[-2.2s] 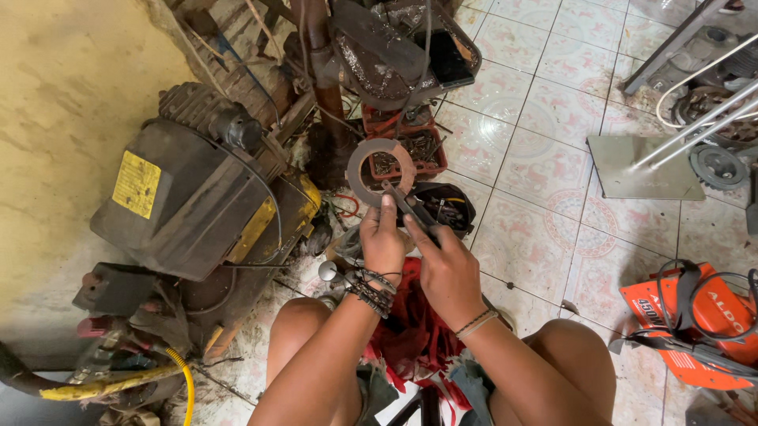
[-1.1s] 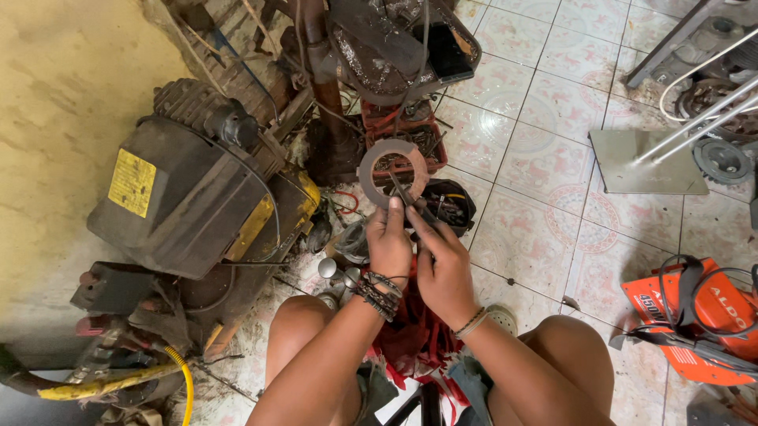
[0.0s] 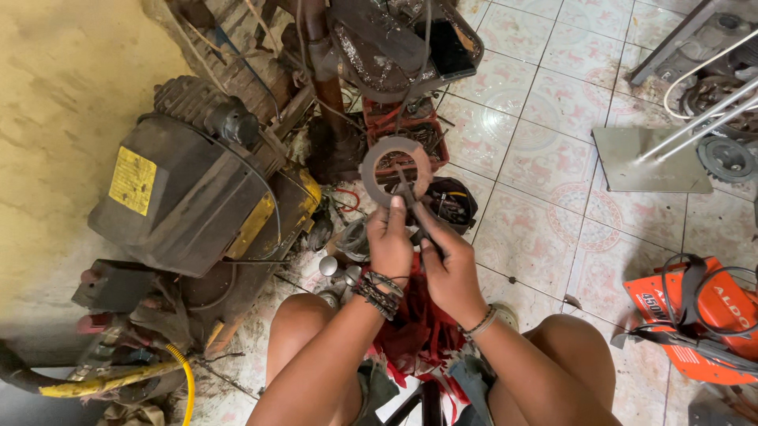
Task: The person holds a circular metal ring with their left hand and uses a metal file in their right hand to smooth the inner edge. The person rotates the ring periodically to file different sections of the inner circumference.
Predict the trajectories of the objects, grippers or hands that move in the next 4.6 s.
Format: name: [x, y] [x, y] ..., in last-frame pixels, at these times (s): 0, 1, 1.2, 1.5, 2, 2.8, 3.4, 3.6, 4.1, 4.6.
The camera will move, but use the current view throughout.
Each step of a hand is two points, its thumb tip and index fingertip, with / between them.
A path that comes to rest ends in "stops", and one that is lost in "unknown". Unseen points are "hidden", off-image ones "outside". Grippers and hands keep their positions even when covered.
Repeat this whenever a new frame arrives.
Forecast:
flat metal ring: [396, 172] [395, 170] [387, 169] [384, 168] [389, 168] [379, 168] [393, 179] [389, 178] [378, 174] [377, 174]
long thin metal file blade: [441, 248] [461, 245] [456, 255] [463, 257] [463, 256] [455, 252] [472, 261] [472, 264] [467, 259] [465, 260]
left hand: [396, 191]/[414, 204] [385, 197]/[401, 208] [377, 197]/[393, 210] [378, 193]/[396, 206] [380, 197]/[400, 208] [373, 195]/[393, 206] [384, 205]/[403, 222] [380, 202]/[399, 219] [374, 198]/[398, 211] [371, 199]/[395, 212]
right hand: [426, 239]/[416, 201] [454, 234]/[436, 203] [448, 245]/[426, 215] [455, 248]/[433, 218] [460, 249]/[439, 219] [449, 250]/[423, 219] [450, 235]/[433, 216] [444, 239]/[425, 217] [439, 232]/[417, 210] [440, 234]/[418, 211]

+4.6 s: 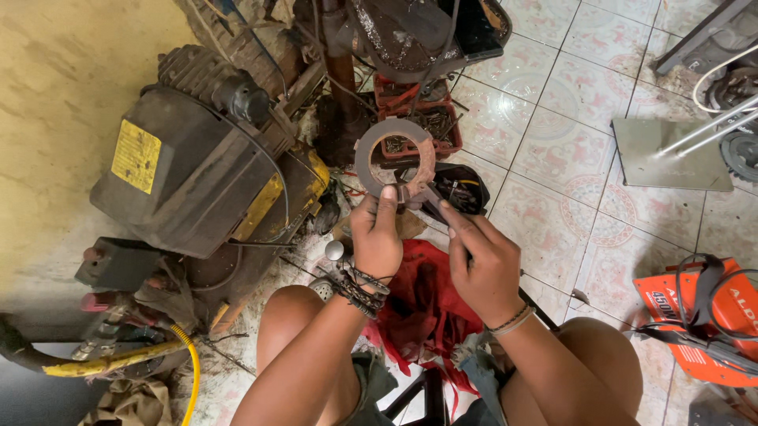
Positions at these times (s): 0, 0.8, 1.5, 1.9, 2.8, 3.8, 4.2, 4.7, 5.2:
long thin metal file blade: [487, 256] [477, 257] [492, 253] [480, 257] [498, 256] [508, 248] [509, 248] [504, 252] [503, 252]
left hand: [389, 186]/[412, 201] [385, 190]/[409, 206] [393, 188]/[417, 204] [393, 189]/[414, 206] [393, 188]/[415, 205] [389, 185]/[410, 206] [389, 184]/[406, 207] [387, 187]/[405, 207] [379, 186]/[396, 207]
right hand: [461, 227]/[440, 201] [451, 233]/[430, 208] [462, 222]/[444, 197] [452, 233]/[434, 211] [466, 225]/[448, 200] [476, 221]/[451, 200] [473, 222]/[450, 201] [466, 227]/[445, 208] [465, 229]/[441, 211]

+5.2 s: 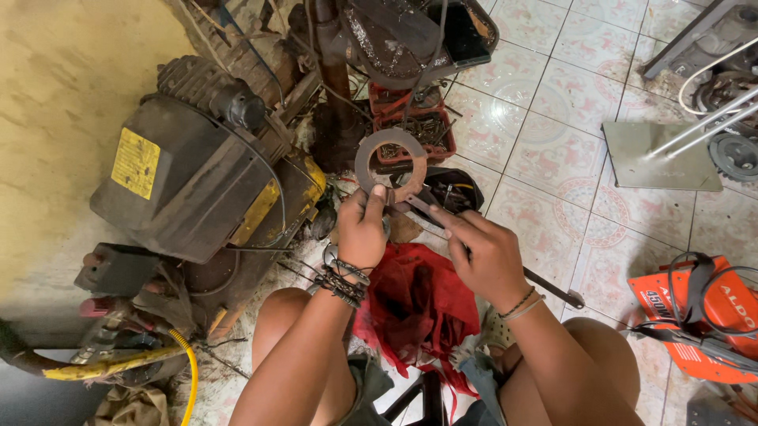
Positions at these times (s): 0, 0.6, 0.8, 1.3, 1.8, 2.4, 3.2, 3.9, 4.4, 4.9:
flat metal ring: [391, 166] [398, 171] [399, 174] [396, 175] [399, 178] [402, 179] [404, 174] [409, 174] [406, 166] [409, 166]
long thin metal file blade: [493, 250] [506, 237] [508, 241] [512, 237] [514, 238] [517, 245] [509, 248] [503, 251] [481, 245] [475, 245]
left hand: [372, 188]/[389, 208] [376, 190]/[383, 214] [380, 193]/[383, 217] [383, 192]/[387, 218] [390, 192]/[389, 221] [390, 195]/[387, 226] [385, 191]/[389, 218] [395, 192]/[410, 208] [400, 188]/[420, 198] [405, 189]/[422, 200]
right hand: [456, 228]/[432, 211] [471, 212]/[451, 191] [464, 218]/[444, 199] [475, 212]/[454, 195] [473, 218]/[452, 201] [477, 224]/[455, 204] [469, 224]/[449, 202] [469, 220]/[453, 195] [454, 217]/[444, 189] [450, 216]/[446, 186]

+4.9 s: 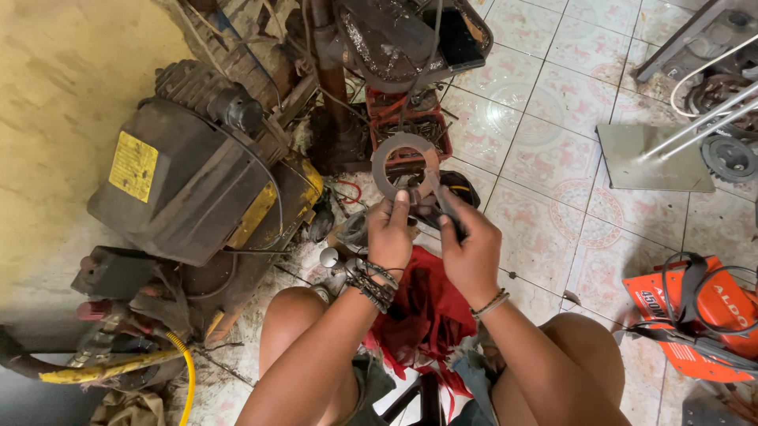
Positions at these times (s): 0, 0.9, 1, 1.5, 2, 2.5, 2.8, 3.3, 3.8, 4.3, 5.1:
flat metal ring: [405, 168] [407, 166] [407, 167] [401, 167] [375, 161] [417, 167] [439, 179] [419, 187] [402, 167] [403, 170] [385, 165]
long thin metal file blade: [470, 246] [465, 247] [460, 250] [452, 253] [439, 251] [461, 242] [474, 234] [461, 230] [458, 247] [459, 243] [451, 244]
left hand: [401, 191]/[419, 202] [406, 190]/[425, 185] [405, 191]/[423, 187] [399, 194]/[418, 218] [381, 183]/[402, 196] [409, 189]/[432, 198] [426, 194]/[435, 199] [424, 214]/[428, 214] [418, 194]/[420, 192] [418, 199]/[418, 193] [403, 193]/[405, 187]
right hand: [446, 218]/[442, 188] [447, 223]/[443, 186] [438, 223]/[434, 194] [433, 225]/[425, 196] [420, 237]/[408, 211] [462, 200]/[458, 182] [471, 190]/[461, 200] [451, 193]/[445, 203] [457, 209]/[448, 240] [443, 211]/[430, 232] [438, 214]/[429, 242]

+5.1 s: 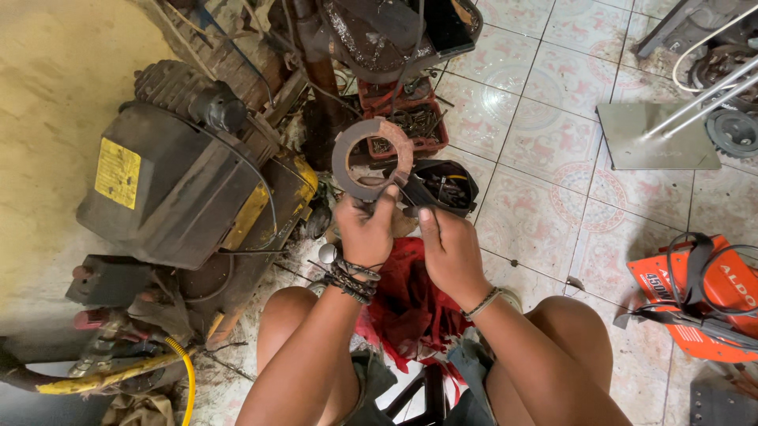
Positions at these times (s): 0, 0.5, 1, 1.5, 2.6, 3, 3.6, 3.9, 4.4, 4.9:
flat metal ring: [372, 160] [370, 158] [373, 159] [374, 159] [375, 159] [374, 158] [396, 167] [378, 161] stops
left hand: [393, 187]/[394, 181] [387, 186]/[393, 182] [390, 187]/[393, 181] [394, 186]/[397, 185] [393, 188]/[396, 180] [393, 184]/[396, 177] [408, 199]/[412, 195] [391, 186]/[397, 182] [396, 191]/[402, 186] [399, 190]/[402, 186]

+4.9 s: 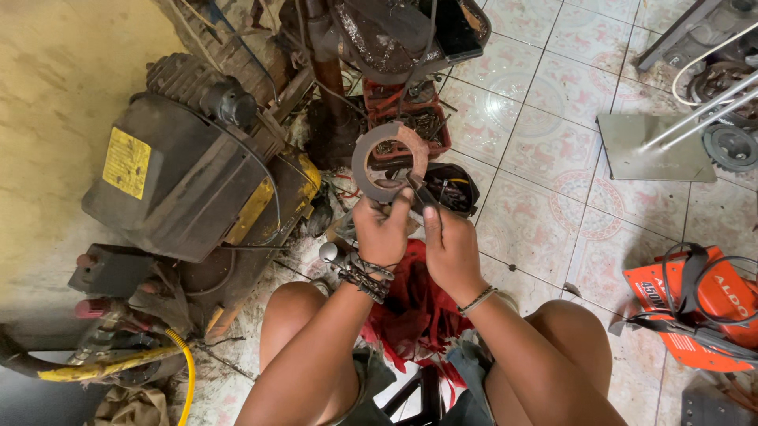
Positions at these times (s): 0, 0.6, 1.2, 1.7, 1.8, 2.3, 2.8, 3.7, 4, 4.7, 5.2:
flat metal ring: [390, 162] [373, 150] [381, 154] [380, 156] [382, 157] [375, 158] [371, 155] [376, 158] [380, 160] [366, 158] [360, 159]
long thin metal file blade: [449, 238] [455, 235] [454, 241] [449, 243] [450, 243] [446, 244] [446, 245] [445, 245] [446, 244] [438, 245] [430, 242]
left hand: [406, 189]/[409, 186] [392, 173]/[400, 176] [393, 181]/[399, 183] [390, 183]/[397, 185] [393, 184]/[398, 182] [386, 184]/[394, 192] [380, 180]/[389, 185] [385, 185]/[392, 183] [388, 187]/[395, 190] [373, 182]/[382, 182] [367, 186]/[378, 188]
right hand: [433, 206]/[429, 236] [446, 204]/[437, 238] [443, 225]/[431, 192] [438, 227]/[416, 191] [438, 225]/[415, 188] [431, 227]/[409, 194] [437, 232]/[413, 196] [437, 230]/[411, 196] [436, 228]/[413, 194] [428, 232]/[402, 198] [420, 228]/[393, 193]

